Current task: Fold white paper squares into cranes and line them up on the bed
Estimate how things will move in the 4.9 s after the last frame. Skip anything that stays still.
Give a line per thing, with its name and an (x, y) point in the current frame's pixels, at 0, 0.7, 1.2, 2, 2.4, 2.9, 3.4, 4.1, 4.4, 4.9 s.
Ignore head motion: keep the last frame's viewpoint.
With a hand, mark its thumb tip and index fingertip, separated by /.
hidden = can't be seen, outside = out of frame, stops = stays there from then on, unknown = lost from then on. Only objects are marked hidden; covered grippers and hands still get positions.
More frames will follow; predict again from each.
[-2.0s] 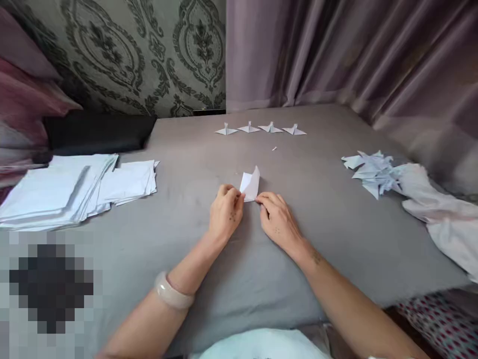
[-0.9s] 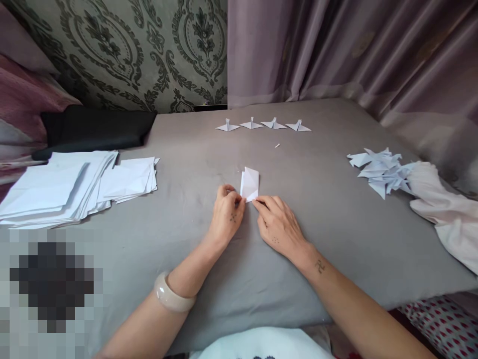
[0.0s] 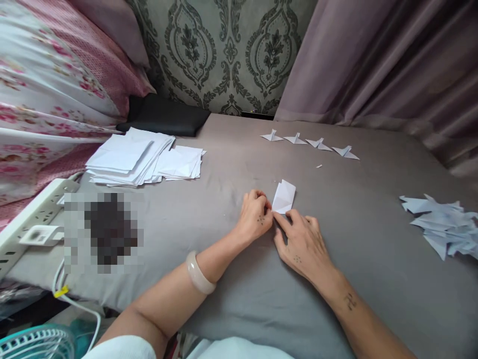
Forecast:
partly folded white paper crane: (284, 197) (285, 198) (286, 195) (274, 201) stops
left hand: (266, 209)/(271, 209) (265, 210)/(277, 206) (269, 221)/(296, 206) (273, 215)/(278, 216) (272, 216)/(279, 213) (280, 218)/(274, 222) (277, 211)/(274, 214) stops
right hand: (280, 230)/(273, 213) (292, 226)/(287, 213) (292, 213)/(291, 202) (299, 219)/(286, 215) (294, 226)/(283, 212) (293, 222)/(288, 223) (294, 220)/(290, 224) (291, 217)/(291, 223) (295, 219)/(296, 222) (298, 222)/(285, 216)

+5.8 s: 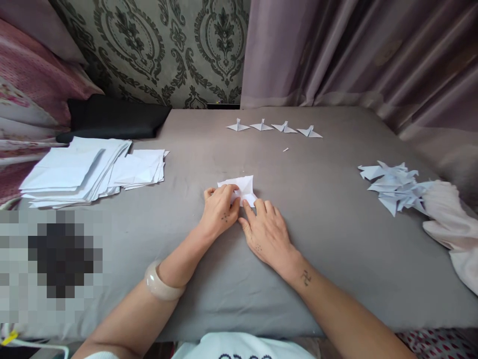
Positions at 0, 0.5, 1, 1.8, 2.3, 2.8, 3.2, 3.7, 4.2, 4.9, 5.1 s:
partly folded white paper crane: (241, 189) (255, 190) (255, 194) (248, 193) (246, 192) (245, 193) (244, 195) (247, 191) (255, 193) (249, 194) (249, 194)
left hand: (235, 199)/(239, 192) (237, 204)/(245, 205) (242, 219)/(241, 221) (235, 209)/(238, 215) (237, 209)/(239, 215) (237, 209)/(234, 211) (227, 210)/(231, 210) (241, 214)/(252, 216) (240, 217)/(253, 213) (257, 230)/(254, 214) (256, 231)/(256, 212)
right hand: (241, 219)/(244, 202) (259, 210)/(257, 200) (259, 213)/(254, 211) (254, 205)/(258, 215) (253, 204)/(257, 209) (252, 203)/(258, 208) (253, 202)/(258, 207) (253, 200)/(254, 206) (271, 208)/(265, 201) (265, 215)/(256, 204) (265, 217)/(255, 205)

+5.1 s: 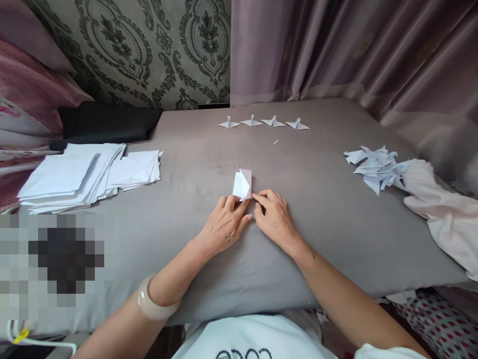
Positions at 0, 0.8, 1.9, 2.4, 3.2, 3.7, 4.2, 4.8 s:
partly folded white paper crane: (243, 184) (242, 185) (248, 182) (245, 183) (244, 188) (244, 187) (253, 207) (249, 218)
left hand: (252, 217)/(251, 201) (241, 199)/(238, 203) (239, 205)/(247, 199) (235, 205)/(250, 200) (247, 215)/(249, 205) (238, 195)/(238, 190) (242, 200)/(244, 197) (246, 211)/(253, 207)
right hand: (259, 205)/(249, 195) (259, 206)/(248, 197) (259, 195)/(254, 194) (265, 195)/(257, 190) (265, 205)/(251, 201) (262, 198)/(253, 190) (261, 202)/(259, 197) (255, 210)/(252, 210)

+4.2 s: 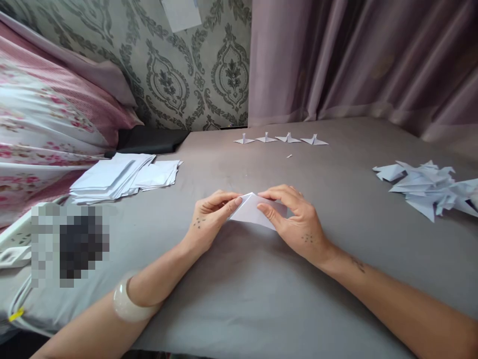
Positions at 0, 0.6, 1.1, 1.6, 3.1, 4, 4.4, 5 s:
partly folded white paper crane: (252, 210) (246, 222) (247, 225) (254, 228) (244, 199) (247, 198) stops
left hand: (241, 202)/(244, 200) (243, 213)/(251, 210) (242, 213)/(245, 214) (244, 216)/(245, 214) (233, 206)/(239, 209) (252, 219)/(251, 221) (256, 212)/(255, 219) (253, 209)/(252, 214)
right hand: (260, 206)/(258, 200) (254, 214)/(250, 213) (253, 213)/(248, 209) (254, 208)/(255, 212) (253, 202)/(254, 196) (274, 222)/(264, 220) (272, 217)/(268, 221) (271, 212)/(271, 218)

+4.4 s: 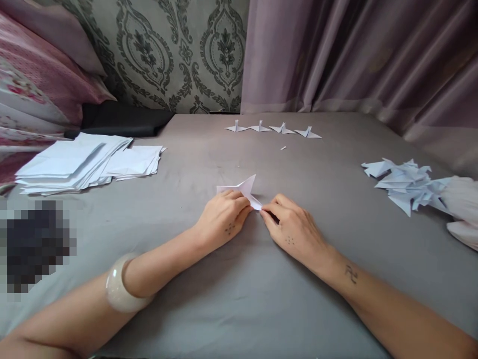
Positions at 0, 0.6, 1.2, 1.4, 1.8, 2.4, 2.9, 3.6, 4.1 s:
left hand: (251, 207)/(249, 213) (247, 203)/(245, 208) (247, 203)/(245, 208) (247, 203)/(245, 208) (247, 203)/(245, 208) (247, 203)/(244, 207) (247, 203)/(245, 206) (238, 198)/(238, 203) (237, 197)/(231, 206)
right hand: (266, 212)/(262, 216) (265, 207)/(265, 212) (271, 207)/(271, 210) (275, 205)/(270, 207) (268, 208)/(267, 212) (273, 209)/(269, 208) (265, 218)/(252, 218) (253, 223)/(246, 205) (250, 224)/(247, 204)

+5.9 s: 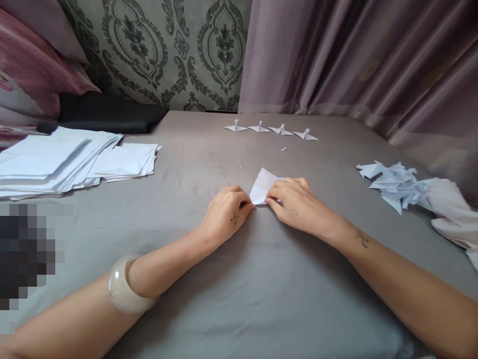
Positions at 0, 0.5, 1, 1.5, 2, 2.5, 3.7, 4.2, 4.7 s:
left hand: (250, 205)/(251, 209) (250, 200)/(250, 205) (249, 200)/(246, 199) (239, 203)/(245, 200) (249, 207)/(263, 211) (251, 215)/(260, 213) (268, 222)/(270, 208) (260, 209)/(257, 204) (255, 199)/(252, 196)
right hand: (270, 198)/(272, 208) (271, 193)/(276, 205) (267, 193)/(272, 202) (267, 194)/(272, 202) (270, 196)/(269, 202) (292, 191)/(287, 187) (284, 211)/(267, 200) (284, 215)/(265, 205) (281, 216)/(263, 210)

